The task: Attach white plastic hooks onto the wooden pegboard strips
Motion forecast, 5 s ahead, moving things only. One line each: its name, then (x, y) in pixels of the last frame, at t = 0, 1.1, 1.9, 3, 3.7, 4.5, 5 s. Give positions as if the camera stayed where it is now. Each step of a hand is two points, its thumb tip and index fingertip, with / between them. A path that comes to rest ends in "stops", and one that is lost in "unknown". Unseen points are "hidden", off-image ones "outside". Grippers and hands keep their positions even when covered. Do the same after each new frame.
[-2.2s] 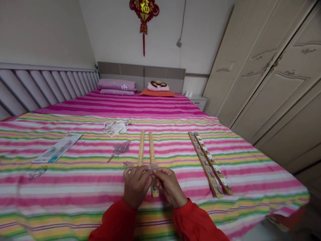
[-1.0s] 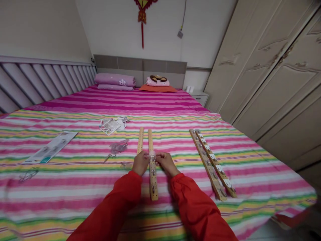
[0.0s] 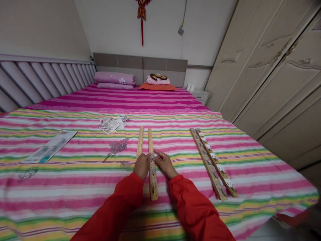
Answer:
wooden pegboard strip with hooks: (152, 158) (151, 159) (154, 168) stops
clear adhesive hook: (152, 157) (151, 161) (154, 173) stops
clear adhesive hook: (126, 164) (126, 164) (126, 164) (127, 162) (150, 163) (152, 153) (152, 154)
left hand: (150, 158)/(153, 158) (151, 157)/(153, 159) (143, 164)/(146, 159) (124, 165)/(125, 162) (149, 166)/(150, 164) (151, 155)/(149, 155) (149, 156)/(149, 156)
right hand: (153, 158)/(153, 151) (153, 157)/(149, 155) (155, 165)/(151, 164) (159, 164)/(159, 162) (153, 161)/(153, 165) (155, 153)/(157, 155) (155, 154)/(156, 155)

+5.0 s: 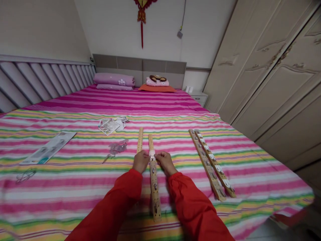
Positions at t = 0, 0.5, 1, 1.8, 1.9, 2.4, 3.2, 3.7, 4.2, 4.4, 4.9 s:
wooden pegboard strip with hooks: (153, 168) (153, 168) (153, 168) (153, 169) (153, 170) (154, 180) stops
clear adhesive hook: (152, 155) (153, 156) (152, 159) (153, 160) (153, 161) (153, 176) stops
clear adhesive hook: (106, 159) (106, 159) (106, 159) (106, 159) (106, 159) (106, 159) (108, 158) (146, 163) (153, 155) stops
left hand: (149, 157)/(149, 157) (148, 158)/(149, 156) (150, 157)/(153, 154) (150, 157)/(148, 149) (150, 158)/(148, 150) (149, 165)/(150, 161) (108, 157)/(106, 159) (144, 161)/(140, 164) (152, 153)/(150, 152) (150, 152)/(148, 152) (148, 153)/(148, 152)
right hand: (154, 155)/(155, 156) (154, 154)/(156, 156) (154, 157)/(150, 152) (153, 154)/(150, 155) (153, 154)/(150, 158) (155, 162)/(151, 166) (158, 161)/(156, 160) (151, 161)/(150, 161) (156, 153)/(157, 154) stops

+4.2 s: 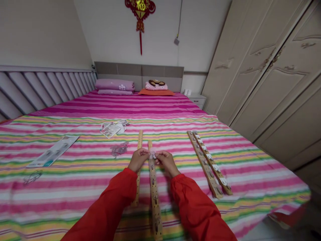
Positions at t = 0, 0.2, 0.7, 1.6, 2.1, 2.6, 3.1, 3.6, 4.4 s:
wooden pegboard strip with hooks: (153, 179) (153, 179) (153, 179) (153, 179) (153, 179) (153, 181) (155, 190) stops
clear adhesive hook: (152, 155) (151, 155) (151, 154) (151, 156) (151, 156) (151, 157) (152, 163) stops
clear adhesive hook: hidden hidden hidden hidden hidden hidden hidden (114, 154) (129, 161)
left hand: (151, 153)/(149, 153) (149, 153)/(148, 153) (148, 154)/(148, 153) (149, 156)/(152, 154) (150, 154)/(152, 154) (149, 158)/(145, 150) (147, 163)/(147, 160) (116, 157)/(116, 160) (125, 163)/(126, 163)
right hand: (155, 154)/(156, 154) (153, 154)/(155, 155) (154, 154)/(154, 154) (153, 155)/(149, 152) (153, 154)/(150, 150) (154, 153)/(156, 162) (156, 159)/(157, 168) (157, 158)/(157, 166) (159, 158)/(158, 160)

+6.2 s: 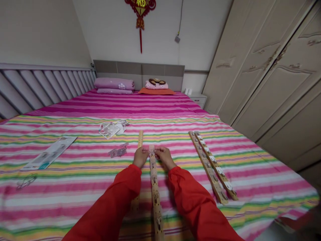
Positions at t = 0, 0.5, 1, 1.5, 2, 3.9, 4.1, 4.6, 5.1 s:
wooden pegboard strip with hooks: (155, 190) (155, 190) (155, 190) (155, 190) (155, 193) hidden (184, 169) (198, 162) (197, 161)
clear adhesive hook: (152, 150) (152, 152) (152, 154) (152, 155) (152, 155) (190, 137) stops
left hand: (150, 152)/(149, 150) (150, 152)/(149, 152) (151, 154)/(153, 153) (151, 155)/(153, 158) unknown

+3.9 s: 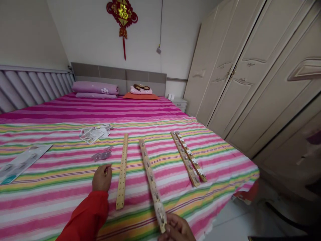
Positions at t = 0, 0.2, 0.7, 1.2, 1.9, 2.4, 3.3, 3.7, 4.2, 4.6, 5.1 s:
wooden pegboard strip with hooks: hidden (164, 163) (176, 155) stops
wooden pegboard strip: (123, 165) (123, 165) (123, 165) (123, 165) (123, 167) (126, 167) (134, 166) stops
clear adhesive hook: hidden hidden hidden hidden hidden hidden (95, 158) (96, 158) (104, 171) (115, 176) (122, 177)
clear adhesive hook: hidden hidden hidden hidden hidden hidden (95, 158) (95, 158) (104, 171) (113, 173) (107, 172)
left hand: (110, 167)/(112, 166) (110, 167)/(111, 166) (111, 167)/(112, 166) (110, 167)/(112, 166) (110, 168)/(112, 166) (110, 168)/(112, 166) (95, 163)/(95, 161) (89, 159)/(90, 159) (99, 173)/(97, 173) (109, 177)/(107, 177) (106, 175)/(103, 172)

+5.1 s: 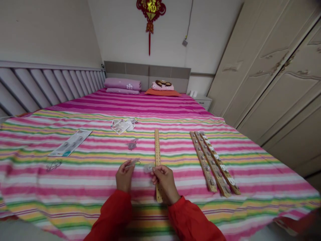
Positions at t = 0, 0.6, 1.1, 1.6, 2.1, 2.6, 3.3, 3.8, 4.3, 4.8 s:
clear adhesive hook: (149, 169) (155, 177) (160, 180) (162, 182) (160, 181) (160, 181) (159, 185) (161, 186) (161, 183) (160, 186)
left hand: (134, 164)/(130, 161) (149, 172)/(149, 172) (156, 179)/(157, 174) (157, 179)/(161, 182) (160, 184)/(156, 181) (162, 185)/(159, 182) (160, 185)/(158, 178) (159, 187)/(155, 188) (159, 184)/(157, 187) (159, 182)/(157, 185)
right hand: (153, 167)/(154, 171) (165, 183)/(157, 179) (167, 183)/(165, 182) (168, 178)/(166, 176) (167, 179)/(164, 178) (163, 181)/(163, 180) (160, 182)/(159, 180) (164, 176)/(163, 174) (163, 178)/(163, 178) (161, 180)/(162, 178)

